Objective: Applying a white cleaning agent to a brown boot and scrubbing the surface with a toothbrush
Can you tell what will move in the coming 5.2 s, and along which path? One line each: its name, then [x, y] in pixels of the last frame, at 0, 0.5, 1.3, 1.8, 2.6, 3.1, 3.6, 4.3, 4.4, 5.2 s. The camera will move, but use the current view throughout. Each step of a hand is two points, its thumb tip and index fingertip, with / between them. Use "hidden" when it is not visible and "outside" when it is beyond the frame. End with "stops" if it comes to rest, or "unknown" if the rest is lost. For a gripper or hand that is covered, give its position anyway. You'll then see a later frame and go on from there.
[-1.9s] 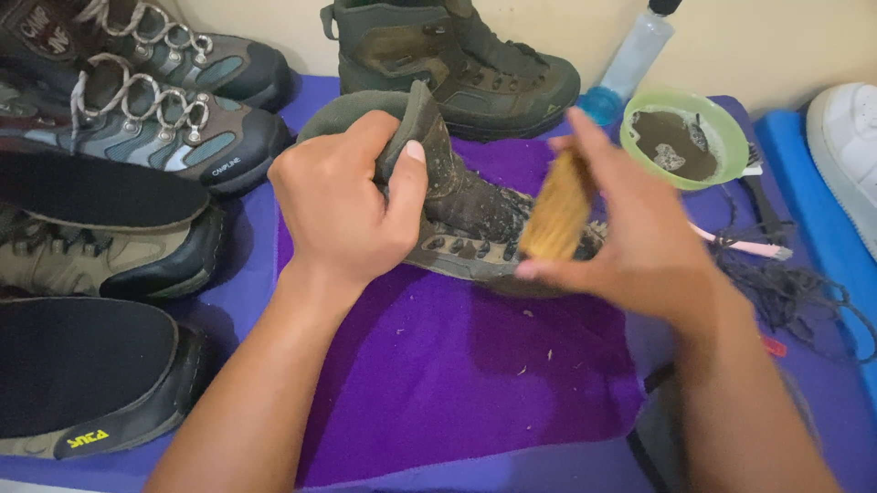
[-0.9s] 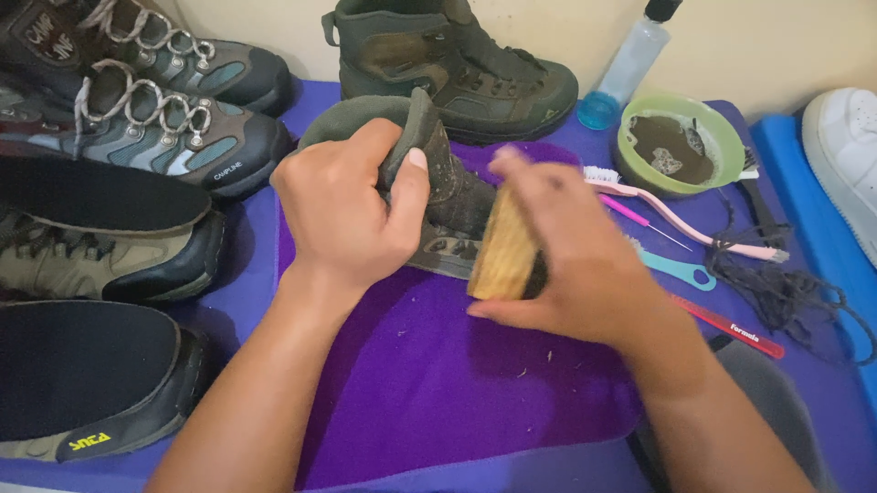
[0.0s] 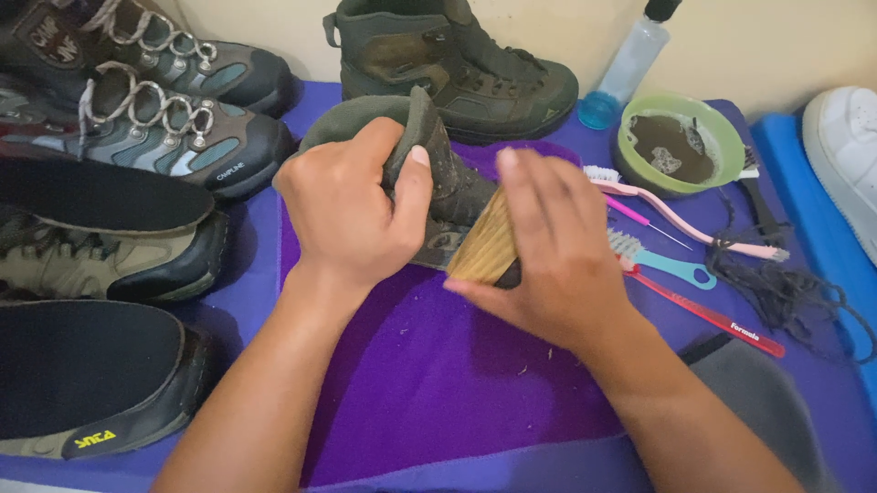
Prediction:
soapy brown boot without laces: [452, 203] [452, 184] [443, 188] [458, 200] [487, 166] [495, 126] [472, 129] [474, 176] [477, 184] [482, 238]
wooden scrub brush: [485, 241] [443, 271] [451, 261] [669, 157] [675, 160] [670, 162] [597, 254] [617, 241] [603, 224] [576, 267]
left hand: [418, 150]/[388, 174] [415, 152]/[392, 174] [419, 150]/[391, 175] [468, 201]/[391, 155] [420, 146]/[440, 201] [461, 127]/[480, 184] [373, 113]/[371, 179] [425, 100]/[430, 127] [419, 86]/[433, 136] [428, 152]/[464, 177]
right hand: [438, 280]/[507, 159] [421, 310]/[434, 225] [409, 312]/[469, 197] [672, 184]/[660, 103] [657, 173]/[656, 111] [654, 178]/[650, 114] [581, 204]/[542, 235] [624, 199]/[546, 202] [616, 182]/[540, 177] [570, 242]/[523, 247]

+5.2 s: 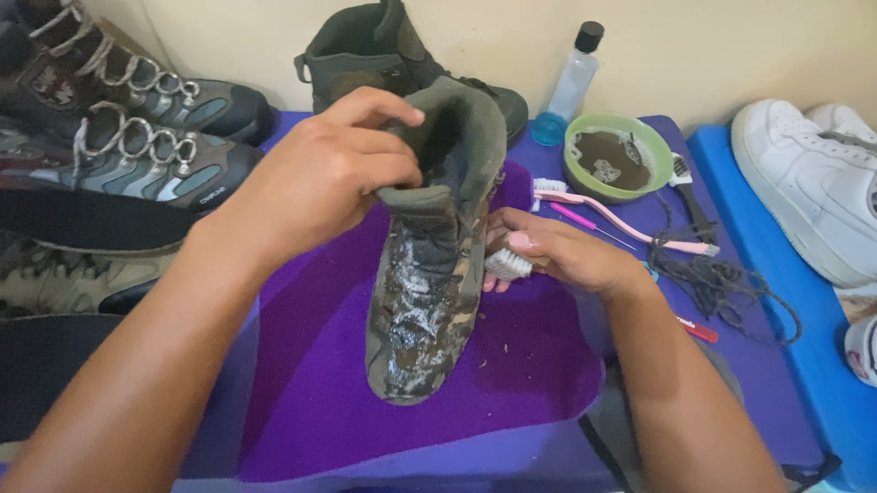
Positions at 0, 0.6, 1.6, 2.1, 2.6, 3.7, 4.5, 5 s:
wooden scrub brush: [510, 260] [537, 224] [498, 233] [508, 257] stops
red toothbrush: [689, 326] [689, 326] [689, 326] [689, 326] [600, 278] [635, 154] [632, 170] [628, 159]
left hand: [380, 169]/[411, 188] [419, 200]/[427, 129] [393, 175]/[366, 143] [407, 180]/[384, 141] [414, 179]/[387, 125] [413, 180]/[408, 143] [412, 181]/[410, 129] [411, 182]/[411, 126]
right hand: [511, 241]/[477, 249] [556, 202]/[503, 212] [512, 208]/[507, 212] [615, 225]/[634, 246] [596, 273]/[629, 262] [636, 166]/[652, 165] [653, 191]/[633, 165] [622, 166]/[626, 148]

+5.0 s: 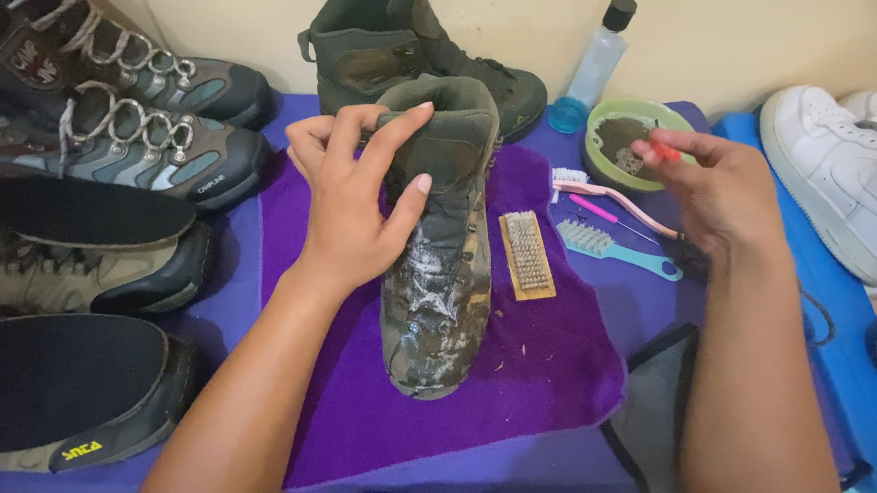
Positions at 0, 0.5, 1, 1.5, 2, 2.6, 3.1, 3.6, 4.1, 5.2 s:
red toothbrush: [662, 151] [738, 115] [742, 125] [741, 110] [557, 178] [539, 185] [536, 187] [529, 182] [531, 186] [558, 174]
left hand: [425, 174]/[427, 112] [439, 179]/[408, 116] [414, 152]/[413, 133] [395, 159]/[423, 125] [400, 149]/[396, 144] [398, 148]/[410, 159] [393, 147]/[412, 154] [393, 146]/[396, 187] [397, 150]/[411, 161] [406, 171]/[412, 138]
right hand: [650, 158]/[653, 138] [737, 96]/[726, 108] [757, 109]/[747, 120] [779, 116]/[751, 102] [579, 179]/[554, 167] [557, 183]/[529, 176] [550, 179]/[527, 180] [553, 176]/[523, 171] [551, 188]/[525, 175] [578, 173]/[552, 168]

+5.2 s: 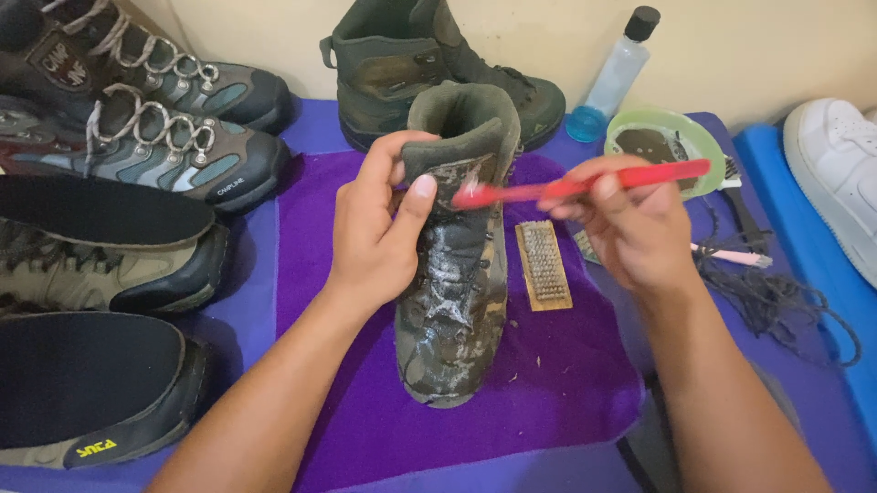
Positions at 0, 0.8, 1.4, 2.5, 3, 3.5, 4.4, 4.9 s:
red toothbrush: [581, 183] [574, 182] [580, 187] [701, 91] [615, 108] [584, 136] [599, 121] [601, 117]
left hand: [428, 177]/[434, 145] [418, 173]/[441, 145] [422, 172]/[438, 145] [433, 181]/[414, 133] [423, 169]/[425, 127] stops
right hand: [600, 183]/[573, 177] [600, 180]/[570, 175] [588, 187]/[563, 184] [715, 77]/[661, 95] [628, 98]/[595, 109] [591, 125]/[563, 140] [628, 105]/[590, 115] [637, 95]/[596, 111]

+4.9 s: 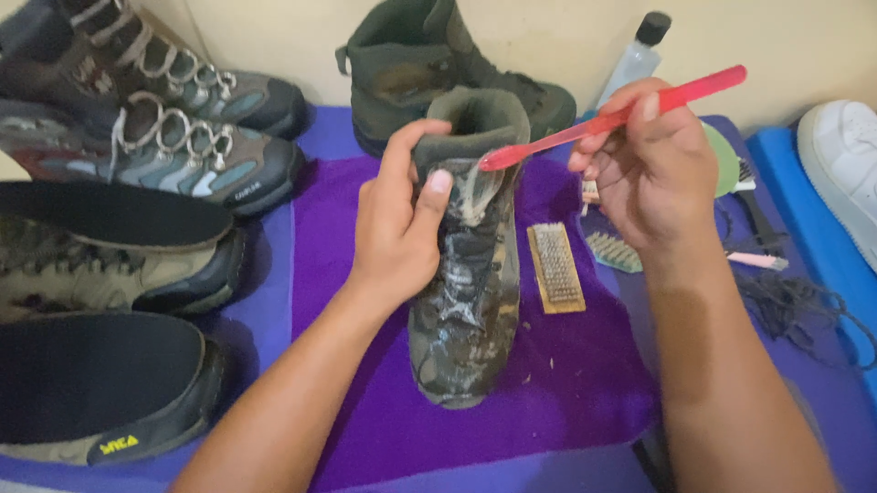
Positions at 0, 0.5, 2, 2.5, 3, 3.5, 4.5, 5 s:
red toothbrush: [614, 119] [577, 149] [570, 148] [599, 122] [567, 146] [574, 142] [581, 147] [579, 148]
left hand: [443, 173]/[445, 133] [443, 172]/[446, 131] [426, 163]/[440, 114] [423, 168]/[437, 116] [422, 171]/[435, 116] [419, 172]/[434, 113] [431, 170]/[437, 117] [429, 171]/[442, 124]
right hand: [650, 97]/[608, 113] [594, 130]/[561, 150] [581, 127]/[547, 148] [624, 102]/[583, 116] [570, 129]/[538, 146] [578, 129]/[542, 144] [590, 131]/[559, 151] [593, 135]/[558, 152]

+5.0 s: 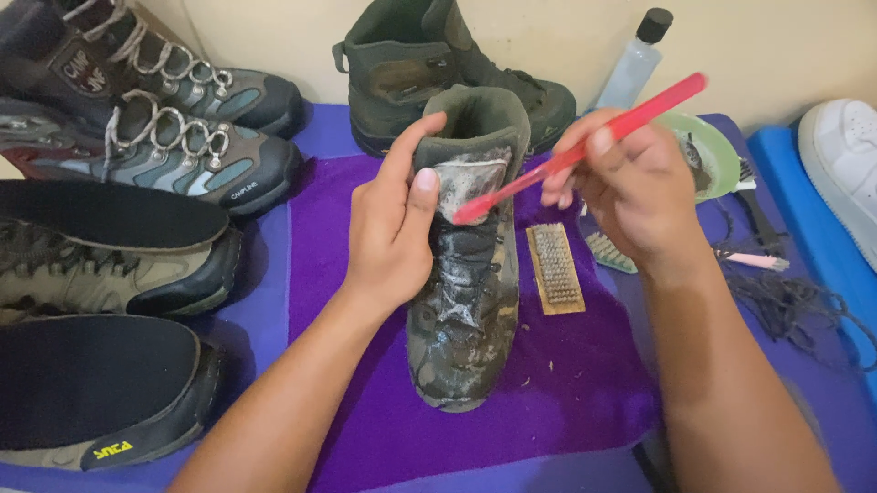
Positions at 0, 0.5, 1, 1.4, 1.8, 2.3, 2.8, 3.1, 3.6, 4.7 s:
red toothbrush: [581, 148] [597, 136] [601, 133] [586, 145] [570, 158] [609, 139] [761, 107] [773, 151] [751, 161] [781, 156]
left hand: [428, 170]/[442, 122] [428, 169]/[441, 123] [428, 168]/[439, 123] [428, 170]/[441, 126] [429, 169]/[443, 126] [431, 168]/[440, 124] [419, 175]/[426, 137] [408, 167]/[417, 149] [400, 169]/[412, 148] [459, 186]/[421, 185]
right hand: [595, 135]/[560, 152] [611, 118]/[575, 132] [618, 113]/[579, 131] [596, 131]/[561, 152] [577, 146]/[549, 162] [623, 111]/[590, 137] [799, 79]/[769, 102] [786, 144]/[756, 139] [766, 144]/[756, 159] [810, 143]/[785, 155]

